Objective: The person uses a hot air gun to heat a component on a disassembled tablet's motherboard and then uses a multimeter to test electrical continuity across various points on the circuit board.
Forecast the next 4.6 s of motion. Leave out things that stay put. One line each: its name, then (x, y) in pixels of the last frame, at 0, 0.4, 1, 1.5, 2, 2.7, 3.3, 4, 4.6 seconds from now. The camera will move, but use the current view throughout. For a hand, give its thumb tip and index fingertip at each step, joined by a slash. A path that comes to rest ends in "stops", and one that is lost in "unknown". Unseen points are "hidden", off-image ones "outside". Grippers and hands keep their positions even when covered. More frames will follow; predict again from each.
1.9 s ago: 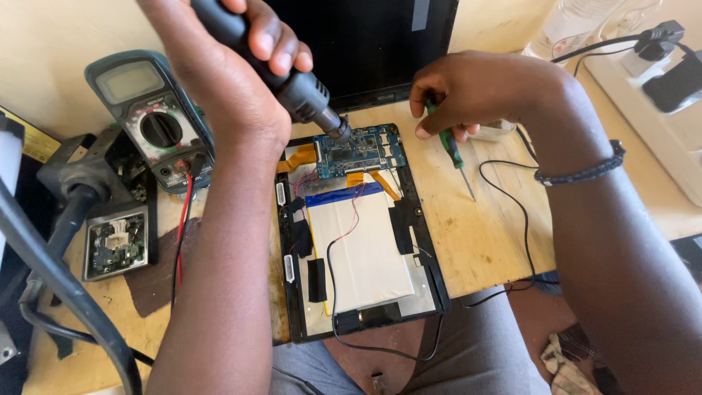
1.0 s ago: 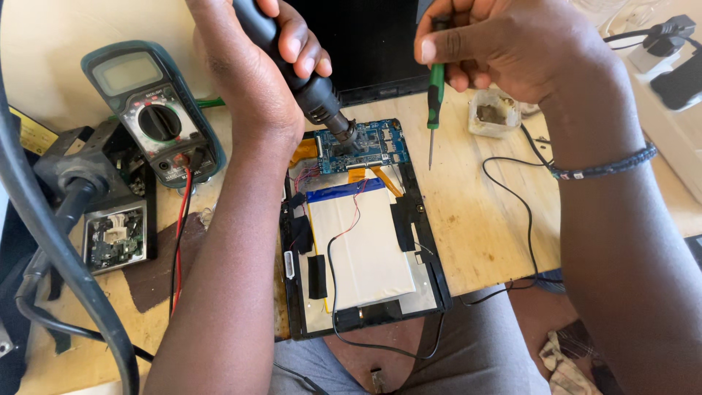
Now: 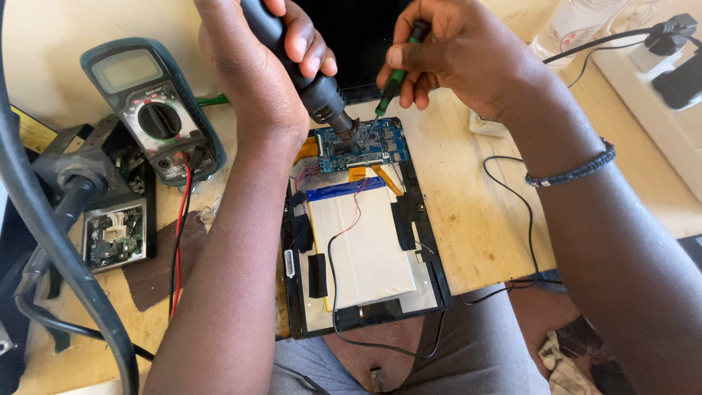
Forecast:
left hand: outside/(275, 25) outside/(275, 23) outside/(276, 24) outside/(278, 25) outside/(281, 25) outside/(264, 20) stops

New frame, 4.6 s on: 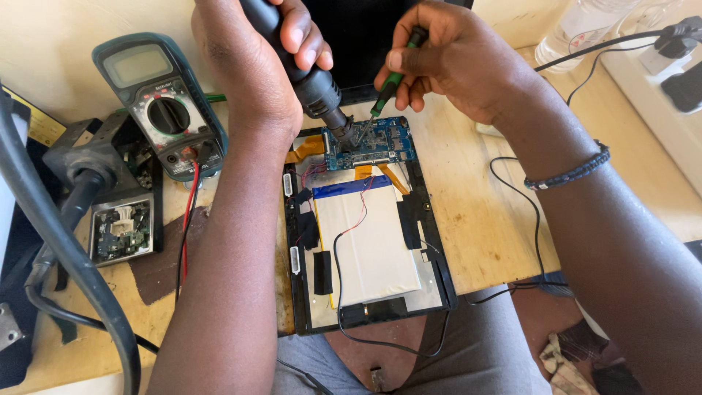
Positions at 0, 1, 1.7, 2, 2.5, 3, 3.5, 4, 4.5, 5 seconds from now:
black hot air gun: (298, 72) (296, 71) (290, 70) (290, 70) (291, 70) (287, 62) (258, 40) outside outside (58, 44)
green and black screwdriver: (388, 89) (388, 89) (384, 90) (381, 91) (382, 91) (484, 28) (477, 51) (476, 119) (444, 150) (444, 150)
left hand: outside/(272, 7) outside/(275, 16) outside/(268, 19) outside/(270, 13) outside/(271, 14) outside/(260, 3) outside/(203, 2) outside outside outside
right hand: (392, 51)/(398, 52) (390, 54)/(396, 54) (388, 55)/(394, 55) (386, 56)/(390, 56) (389, 51)/(391, 52) outside (485, 19)/(491, 20) (473, 127)/(496, 120) (446, 123)/(475, 118) (405, 71)/(408, 69)

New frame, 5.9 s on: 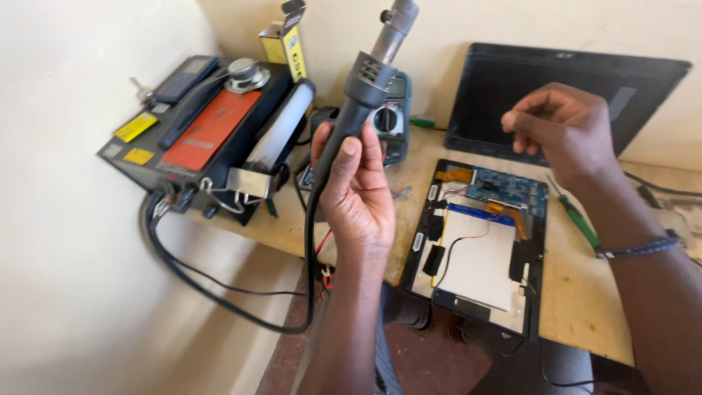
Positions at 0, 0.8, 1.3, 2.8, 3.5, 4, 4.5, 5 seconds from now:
black hot air gun: (353, 112) (224, 185) (218, 192) (232, 206) stops
left hand: (348, 145)/(324, 128) (216, 222)/(208, 217) (212, 218)/(198, 216) (203, 231)/(235, 220) (233, 222)/(252, 212) (261, 213)/(272, 211) (246, 215)/(271, 211) (253, 201)/(329, 180)
right hand: (511, 118)/(514, 117) (464, 110)/(468, 109) (463, 114)/(467, 113) (466, 108)/(468, 108) (508, 88)/(461, 80) (537, 69)/(514, 105) (549, 66)/(488, 100) (547, 67)/(490, 105)

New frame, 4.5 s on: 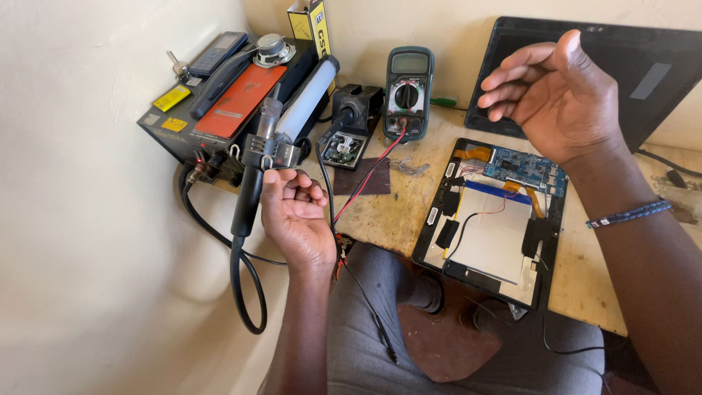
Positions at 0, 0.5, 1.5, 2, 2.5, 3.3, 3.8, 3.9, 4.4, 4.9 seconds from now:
left hand: (265, 179)/(289, 179) (272, 162)/(347, 148) (540, 46)/(534, 81) (559, 66)/(539, 101) (565, 119)/(550, 123) (555, 126)/(544, 129) (549, 126)/(539, 130) stops
right hand: (586, 37)/(516, 74) (584, 38)/(518, 79) (623, 21)/(591, 49) (586, 98)/(582, 109) (601, 159)/(593, 157) (589, 169)/(586, 167) (592, 170)/(585, 166) (590, 170)/(586, 166) (588, 171)/(591, 169) (591, 169)/(584, 166)

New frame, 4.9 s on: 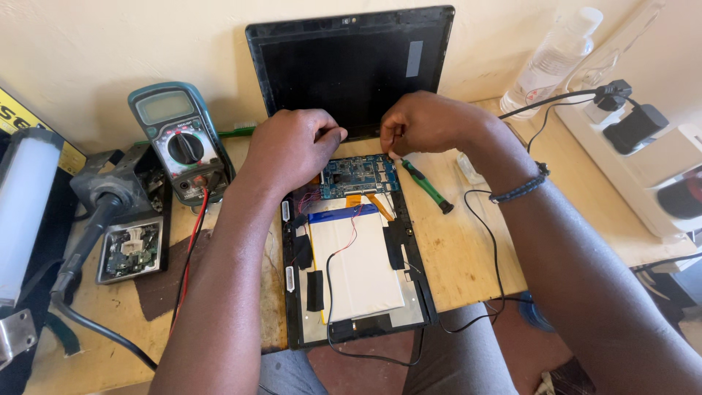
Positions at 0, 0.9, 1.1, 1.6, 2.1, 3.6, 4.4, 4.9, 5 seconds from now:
left hand: (342, 135)/(336, 137) (336, 136)/(334, 138) (334, 136)/(336, 137) (338, 131)/(340, 133) (330, 99)/(325, 97) outside outside outside outside
right hand: (395, 153)/(389, 151) (396, 158)/(398, 153) (395, 154)/(395, 154) (387, 142)/(385, 143) (368, 118)/(388, 123) (344, 117)/(364, 126) (342, 137)/(360, 143) (340, 133)/(358, 138) (339, 133)/(358, 138)

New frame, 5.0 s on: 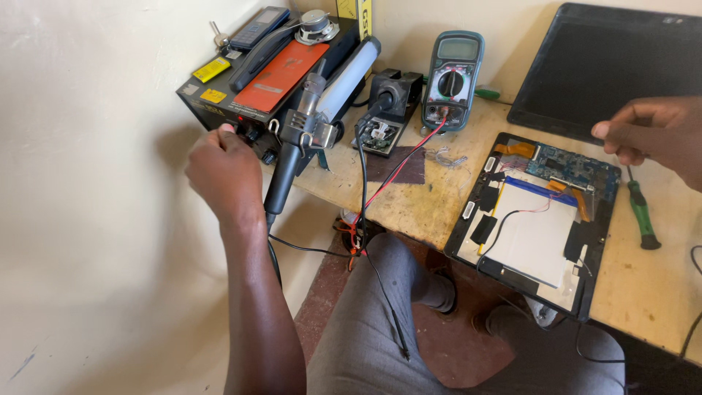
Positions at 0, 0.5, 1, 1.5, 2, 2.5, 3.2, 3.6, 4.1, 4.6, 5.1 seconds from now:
left hand: (219, 121)/(234, 137) (476, 85)/(488, 76) (651, 73)/(639, 81) (635, 96)/(623, 103) (613, 77)/(612, 91) (621, 82)/(614, 90) (624, 89)/(613, 86) (614, 91)/(607, 88) (614, 91)/(603, 98) (613, 76)/(592, 101) (622, 82)/(620, 87)
right hand: (596, 129)/(612, 143) (607, 130)/(615, 145) (622, 130)/(624, 135) (619, 114)/(619, 120) (630, 72)/(624, 83) (651, 62)/(623, 93) (630, 65)/(625, 85) (641, 64)/(634, 98) (650, 59)/(649, 95) (647, 63)/(652, 99) (646, 72)/(634, 87)

